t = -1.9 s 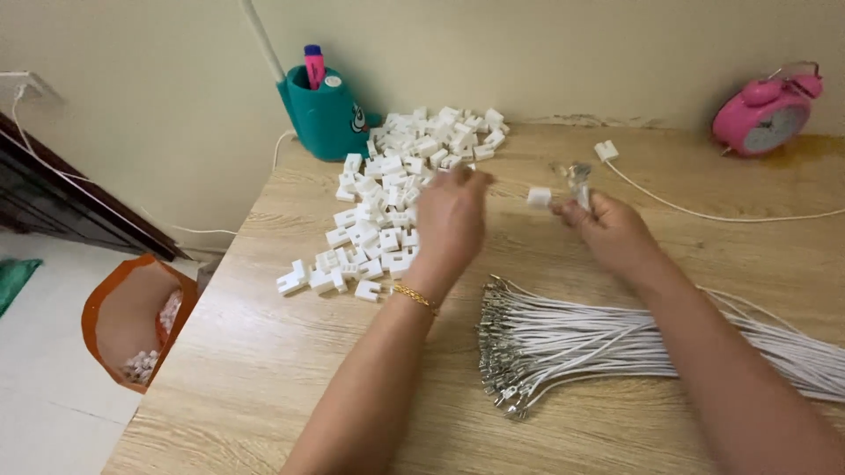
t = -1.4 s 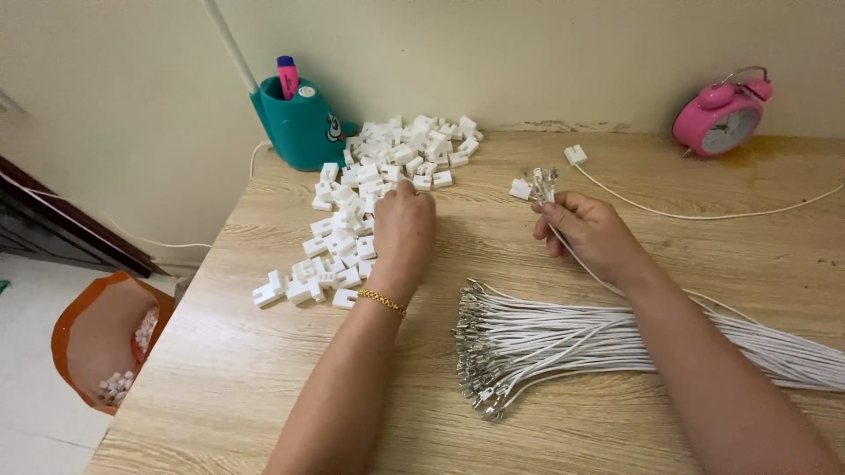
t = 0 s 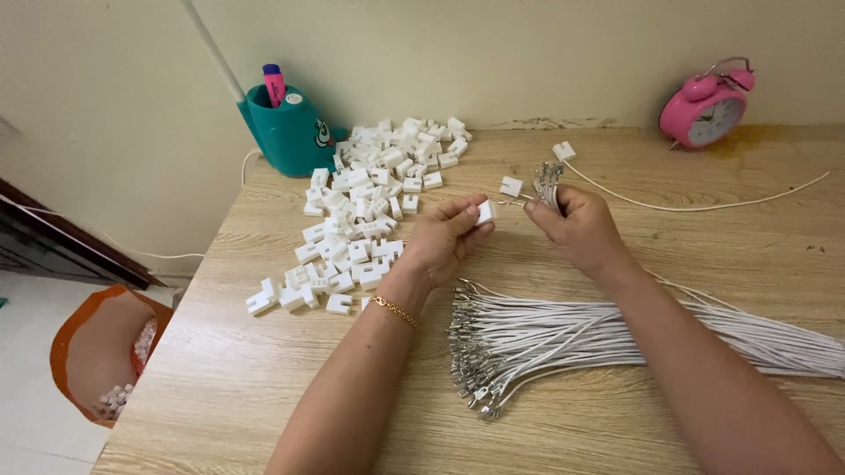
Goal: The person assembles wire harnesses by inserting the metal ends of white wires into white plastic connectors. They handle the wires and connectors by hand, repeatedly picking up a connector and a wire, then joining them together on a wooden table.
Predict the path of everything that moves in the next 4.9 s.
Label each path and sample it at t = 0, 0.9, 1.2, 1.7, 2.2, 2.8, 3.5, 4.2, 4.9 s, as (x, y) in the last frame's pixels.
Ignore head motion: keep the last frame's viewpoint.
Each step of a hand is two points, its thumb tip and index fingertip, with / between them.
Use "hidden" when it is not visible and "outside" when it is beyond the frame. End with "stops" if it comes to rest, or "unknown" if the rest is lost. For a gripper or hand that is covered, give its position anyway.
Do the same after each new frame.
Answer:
small bunch of white wires: (549, 191) (541, 202) (538, 203) (533, 202) (573, 171) (535, 195) (534, 195) (544, 195) (554, 186)
white plastic connector: (485, 211) (490, 222) (495, 224) (502, 224) (511, 198) stops
left hand: (475, 208)/(482, 198) (485, 218)/(491, 204) (491, 222)/(496, 208) (499, 223)/(506, 209) (429, 228)/(428, 210) (452, 213)/(467, 203) (499, 212)/(497, 222) (479, 223)/(481, 194) (497, 230)/(482, 205)
right hand: (532, 205)/(548, 220) (523, 213)/(535, 227) (521, 222)/(529, 229) (514, 217)/(520, 226) (552, 181)/(552, 195) (526, 212)/(531, 219) (520, 211)/(525, 225) (528, 216)/(540, 227) (531, 197)/(541, 207)

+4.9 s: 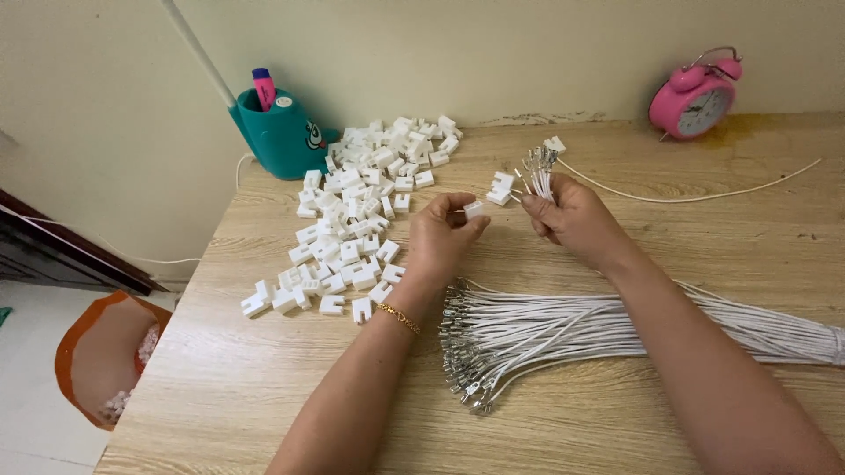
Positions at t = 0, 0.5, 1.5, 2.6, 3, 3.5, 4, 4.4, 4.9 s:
small bunch of white wires: (541, 182) (529, 192) (521, 204) (537, 177) (504, 206) (511, 203) (533, 183) (518, 193) (525, 195)
white plastic connector: (503, 181) (500, 181) (501, 181) (499, 182) (495, 178) (494, 179) (541, 156) stops
white plastic connector: (499, 194) (496, 194) (495, 195) (492, 196) (491, 196) (489, 196) (514, 179) (533, 167) (533, 167)
white plastic connector: (474, 208) (473, 214) (481, 220) (494, 219) (489, 223) (487, 229) (550, 179) (530, 185) (527, 186)
left hand: (487, 227)/(472, 203) (483, 224)/(474, 213) (481, 224)/(480, 217) (482, 218)/(479, 192) (481, 201)/(483, 187) (469, 198)/(475, 196) (383, 250)/(373, 233) (406, 239)/(410, 224) (485, 231)/(474, 193)
right hand: (519, 194)/(529, 203) (512, 210)/(525, 221) (510, 224)/(519, 223) (524, 195)/(532, 208) (493, 222)/(511, 240) (501, 227)/(508, 229) (531, 201)/(542, 216) (521, 215)/(524, 218) (519, 215)/(527, 223)

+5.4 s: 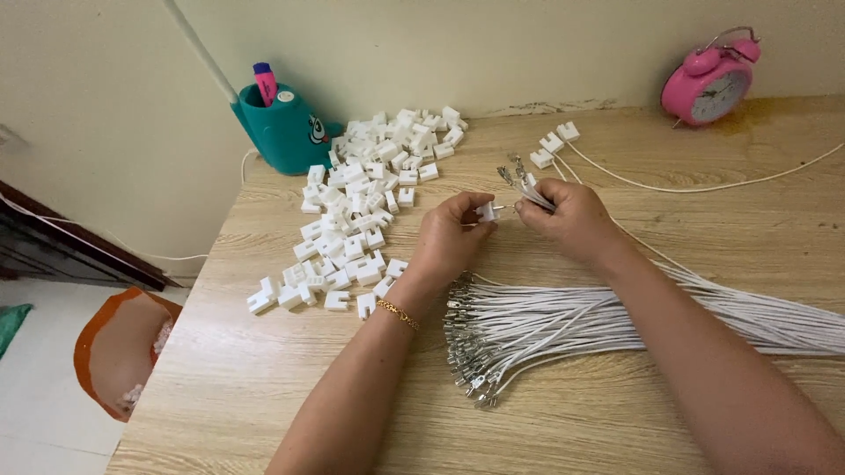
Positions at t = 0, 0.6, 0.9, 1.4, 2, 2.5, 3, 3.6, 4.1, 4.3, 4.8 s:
small bunch of white wires: (532, 193) (525, 197) (526, 196) (524, 201) (518, 201) (518, 201) (525, 185) (520, 188) (526, 189) (512, 202) (543, 165)
white plastic connector: (531, 179) (528, 181) (529, 181) (527, 181) (522, 186) (521, 187) hidden hidden hidden hidden (572, 164)
left hand: (491, 228)/(491, 197) (489, 229)/(493, 200) (493, 229)/(497, 201) (501, 235)/(507, 207) (495, 229)/(500, 206) (495, 230)/(504, 206) (495, 216)/(489, 183) (486, 197)/(483, 185) (484, 199)/(487, 182) (458, 199)/(452, 166) (416, 283)/(424, 254)
right hand: (522, 210)/(530, 216) (516, 210)/(530, 217) (517, 210)/(529, 216) (517, 216)/(523, 218) (515, 219)/(517, 221) (511, 220)/(512, 219) (510, 199)/(512, 197) (515, 203)/(519, 211) (502, 204)/(508, 208) (499, 219)/(503, 231) (537, 188)/(546, 200)

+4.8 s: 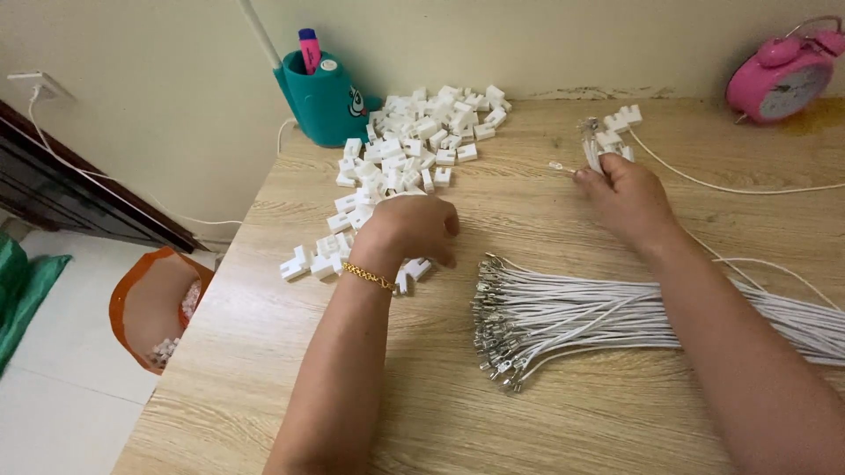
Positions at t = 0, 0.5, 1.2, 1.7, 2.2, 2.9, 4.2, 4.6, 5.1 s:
small bunch of white wires: (591, 152) (588, 153) (586, 169) (578, 174) (576, 176) (572, 172) (576, 167) (578, 166) (584, 152)
white plastic connector: (623, 153) (621, 151) (599, 155) (599, 155) (598, 156) (591, 155) (589, 155) (588, 154) hidden
white plastic connector: hidden hidden (517, 176) (532, 183) (532, 185) (532, 183) (538, 184) (530, 181) (527, 178)
left hand: (448, 264)/(457, 235) (459, 224)/(456, 214) (500, 172)/(515, 161) (515, 182)/(528, 167) (517, 183)/(530, 168) (518, 178)/(530, 166) (525, 179)/(536, 168) (515, 176)/(528, 164) (514, 177)/(520, 161)
right hand: (583, 176)/(590, 189) (574, 174)/(575, 191) (563, 184)/(569, 189) (561, 188)/(569, 192) (558, 188)/(566, 195) (557, 190)/(561, 195) (561, 185)/(565, 193) (567, 186)/(568, 194) (576, 165)/(577, 174)

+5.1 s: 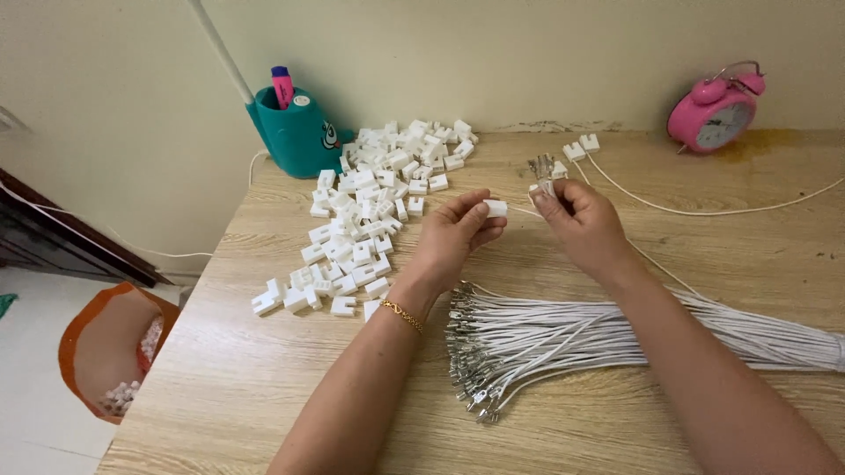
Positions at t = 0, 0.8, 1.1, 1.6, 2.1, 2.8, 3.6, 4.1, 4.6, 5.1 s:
small bunch of white wires: (545, 185) (544, 201) (526, 219) (531, 199) (534, 199) (532, 233) (527, 233) (520, 236) (524, 227) (522, 228)
white plastic connector: (495, 208) (531, 197) (483, 233) (508, 203) (502, 208) (490, 219) stops
left hand: (483, 208)/(487, 193) (494, 207)/(489, 199) (421, 223)/(428, 201) (405, 292)/(401, 285) (481, 220)/(471, 197) (470, 215)/(471, 211) (477, 218)/(473, 220) (484, 225)/(485, 218) stops
right hand: (539, 197)/(540, 204) (527, 210)/(533, 225) (509, 233)/(512, 247) (521, 217)/(531, 232) (527, 216)/(531, 223) (517, 234)/(525, 234) (511, 235)/(520, 226) (510, 241)/(515, 232) (518, 236)/(522, 236) (511, 233)/(523, 242)

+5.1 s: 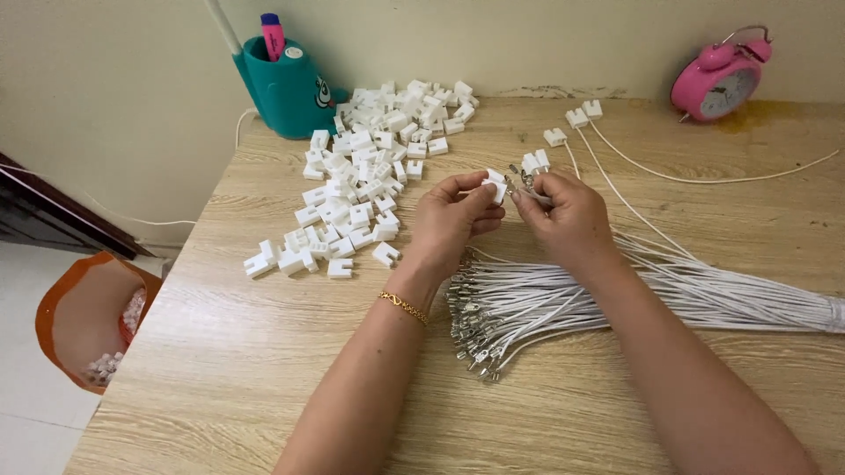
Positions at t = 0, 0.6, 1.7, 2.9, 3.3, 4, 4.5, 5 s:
small bunch of white wires: (531, 191) (534, 187) (538, 180) (584, 158) (576, 175) (556, 184) stops
white plastic connector: (541, 158) (541, 161) (543, 160) hidden (591, 147) stops
white plastic connector: (529, 162) (529, 163) hidden hidden hidden (576, 151) stops
white plastic connector: (495, 175) (495, 180) hidden (565, 148) (549, 152) stops
white plastic connector: (495, 190) (493, 191) hidden (546, 144) (531, 153) stops
white plastic connector: hidden hidden hidden hidden (464, 158) (492, 176) stops
left hand: (493, 186)/(488, 177) (490, 187)/(485, 178) (493, 174)/(497, 175) (391, 264)/(401, 247) (463, 156)/(460, 131) (479, 177)/(482, 162) stops
right hand: (518, 197)/(531, 206) (523, 190)/(529, 201) (516, 183)/(514, 191) (571, 160)/(566, 170) (556, 173)/(568, 187) (540, 183)/(550, 191) (540, 187)/(547, 196) (536, 190)/(547, 199)

